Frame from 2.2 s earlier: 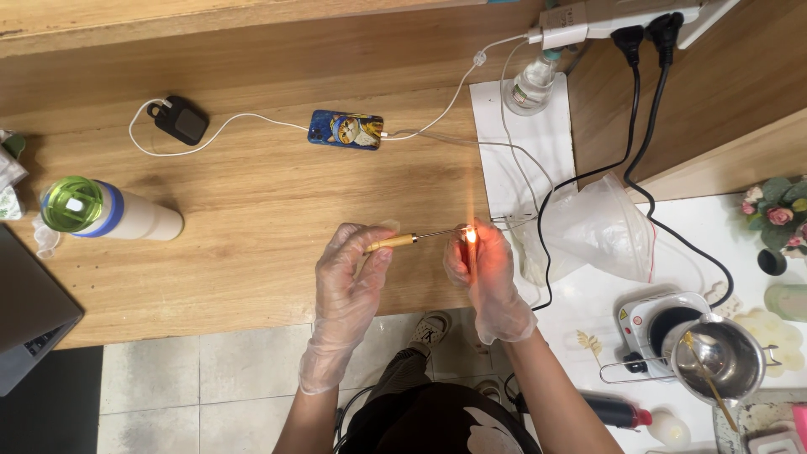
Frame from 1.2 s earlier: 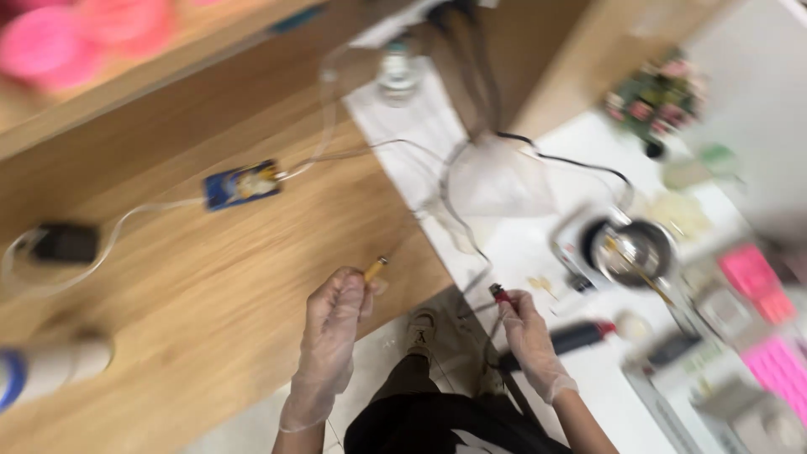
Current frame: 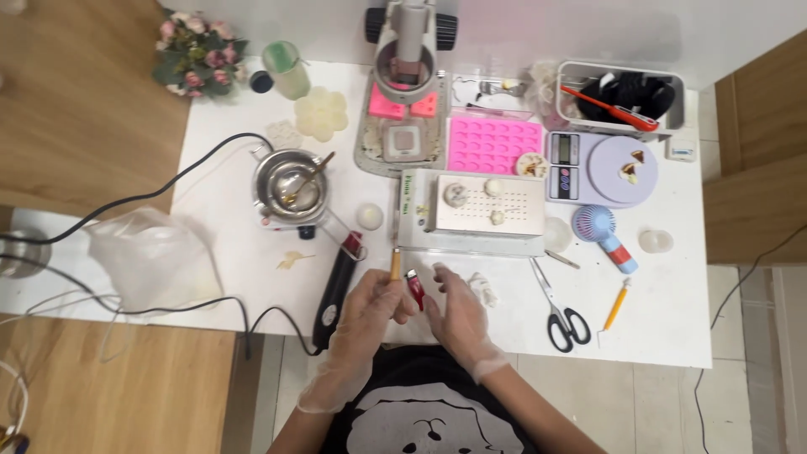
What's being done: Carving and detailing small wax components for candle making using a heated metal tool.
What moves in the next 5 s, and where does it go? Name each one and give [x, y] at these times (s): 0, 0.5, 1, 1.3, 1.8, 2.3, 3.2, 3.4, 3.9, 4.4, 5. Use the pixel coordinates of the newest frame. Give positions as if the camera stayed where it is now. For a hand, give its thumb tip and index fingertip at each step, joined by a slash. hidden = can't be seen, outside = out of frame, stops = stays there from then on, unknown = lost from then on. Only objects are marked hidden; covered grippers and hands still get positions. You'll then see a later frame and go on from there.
wooden-handled metal needle tool: [396, 265] [575, 259] [596, 187] [585, 203] [566, 208] [558, 201] [572, 192] [561, 194] [550, 199] [547, 200] [542, 201]
left hand: [398, 288]/[406, 287] [512, 268]/[499, 244] [495, 218]/[487, 174] [490, 235]/[483, 209] [498, 235]/[494, 212] [497, 230]/[491, 210] stops
right hand: [428, 301]/[438, 266] [558, 246]/[569, 237] [580, 178]/[576, 182] [571, 198]/[562, 205] [550, 199]/[541, 209] [543, 194]/[532, 206] [561, 191]/[546, 198] [542, 191]/[535, 199] [525, 194]/[522, 208] stops

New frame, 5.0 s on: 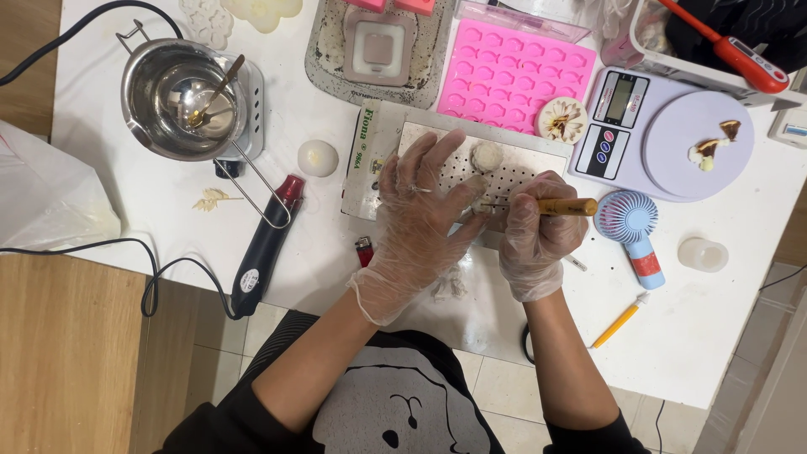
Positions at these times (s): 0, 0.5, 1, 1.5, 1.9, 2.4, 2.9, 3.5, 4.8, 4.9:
wooden-handled metal needle tool: [557, 207] [551, 205] [546, 206] [559, 202] [551, 202] [592, 214] [776, 269] [529, 229] [582, 280] [570, 250]
left hand: [486, 208]/[480, 187] [486, 209]/[480, 187] [487, 208]/[479, 186] [489, 213]/[482, 182] [488, 217]/[482, 183] [485, 215]/[483, 188] [485, 226]/[469, 200] [458, 243]/[454, 226] [507, 233]/[494, 213] [497, 225]/[486, 190]
right hand: [524, 192]/[521, 204] [517, 191]/[516, 201] [513, 189]/[513, 202] [522, 185]/[522, 199] [514, 185]/[521, 201] [555, 199]/[555, 204] [720, 242]/[724, 237] [517, 212]/[523, 209] [545, 242]/[544, 254] [532, 217]/[534, 225]

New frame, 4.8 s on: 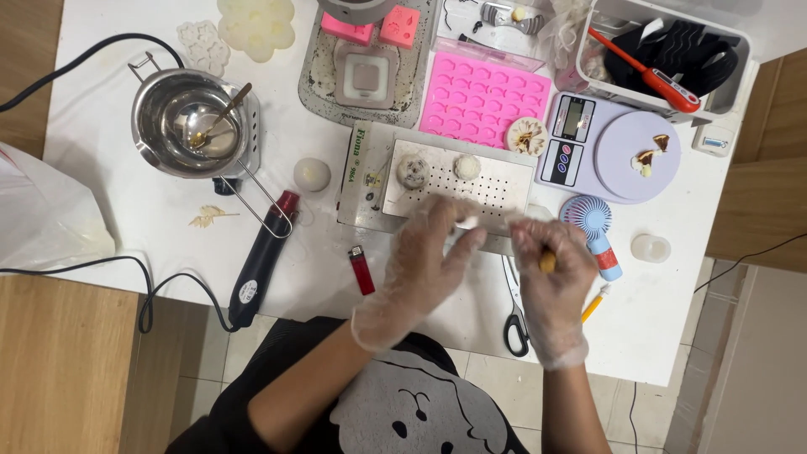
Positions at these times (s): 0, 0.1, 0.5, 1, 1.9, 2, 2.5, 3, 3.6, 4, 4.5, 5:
wooden-handled metal needle tool: [547, 261] [535, 238] [505, 233] [492, 229] [479, 234] [485, 232] [480, 224] [499, 229] [582, 270] [580, 311] [569, 329] [547, 324]
small white wax figure: [468, 219] [468, 219] [471, 205] [469, 204] hidden hidden hidden hidden [505, 228] [521, 273] [486, 279] [486, 281]
left hand: [482, 225]/[470, 210] [473, 222]/[462, 192] [470, 215]/[465, 194] [470, 215]/[464, 196] [465, 220]/[465, 196] [467, 218]/[465, 196] [472, 219]/[466, 195] [474, 214]/[465, 196] [501, 258]/[505, 235] [492, 288]/[503, 267] [484, 288]/[475, 262] [485, 282]/[474, 261]
right hand: [514, 231]/[515, 242] [502, 212]/[504, 219] [489, 204]/[491, 216] [483, 204]/[486, 213] [478, 215]/[474, 209] [481, 219]/[477, 215] [476, 205]/[477, 210] [484, 202]/[485, 197] [520, 243]/[538, 213] [499, 293]/[532, 251] [497, 297]/[530, 302] [498, 282]/[510, 287]

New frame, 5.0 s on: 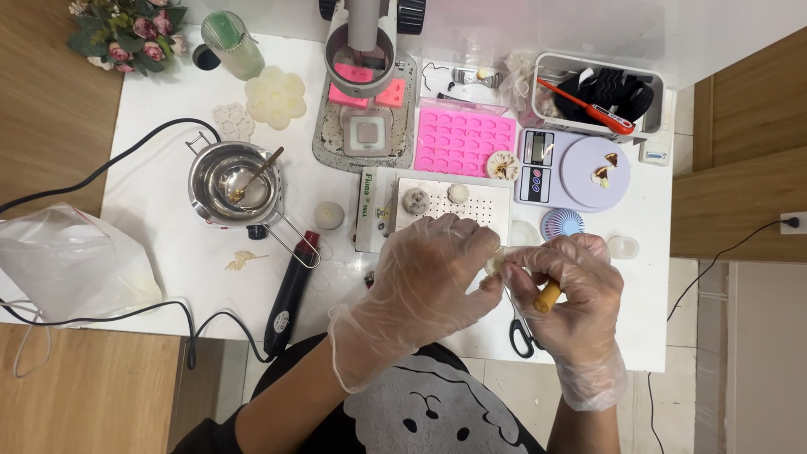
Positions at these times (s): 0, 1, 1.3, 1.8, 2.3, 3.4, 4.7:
wooden-handled metal needle tool: [547, 296] [582, 281] [586, 279] [623, 264] [616, 231] [532, 204] [548, 289]
small white wax figure: [493, 265] [513, 259] [514, 258] [494, 239] [477, 227] [454, 223] [454, 223]
left hand: [492, 267]/[482, 248] [512, 274]/[514, 242] [511, 272]/[512, 241] [496, 253]/[495, 230] [473, 235]/[477, 216] [415, 193]/[429, 178] [386, 293]/[384, 299]
right hand: [503, 271]/[513, 271] [529, 259]/[538, 258] [533, 257]/[544, 252] [577, 238]/[584, 239] [604, 200]/[603, 211] [507, 203]/[506, 200] [529, 268]/[518, 274]

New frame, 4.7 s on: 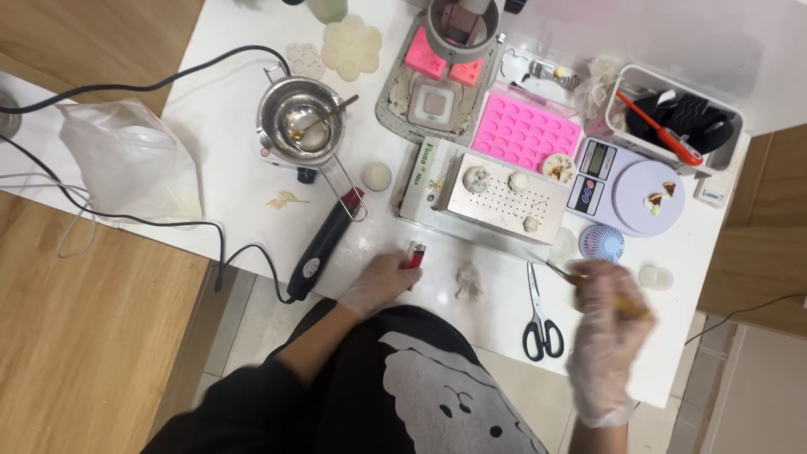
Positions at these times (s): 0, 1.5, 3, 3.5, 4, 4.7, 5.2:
wooden-handled metal needle tool: [608, 296] [305, 254] outside outside outside outside outside
red lighter: [415, 259] [341, 268] [57, 443] [77, 427] [93, 413] [87, 415] [70, 425]
left hand: [418, 272]/[413, 278] [308, 285]/[323, 253] outside outside outside outside outside
right hand: [592, 273]/[577, 276] [335, 292]/[332, 263] [57, 403]/[82, 426] [69, 384]/[123, 406] [80, 366]/[142, 391] [87, 369]/[140, 392] [83, 379]/[129, 399]

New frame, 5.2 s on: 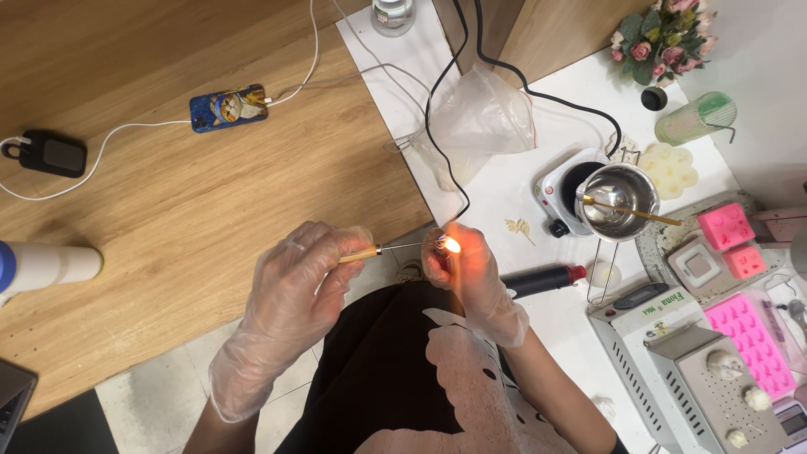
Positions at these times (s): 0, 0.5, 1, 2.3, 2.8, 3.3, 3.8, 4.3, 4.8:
wooden-handled metal needle tool: [364, 253] [381, 241] [536, 284] outside outside outside outside outside outside
red lighter: [445, 252] [468, 261] [529, 390] [541, 416] stops
left hand: [361, 257]/[365, 247] [387, 248]/[394, 235] [539, 279]/[545, 290] [684, 421]/[726, 393] [696, 410]/[711, 387] stops
right hand: [442, 227]/[440, 264] [460, 227]/[451, 280] [512, 391]/[526, 382] outside/[790, 451] [800, 444]/[788, 444] [783, 440]/[774, 440] [771, 431]/[768, 435] [764, 429]/[760, 432] [758, 425]/[754, 426]

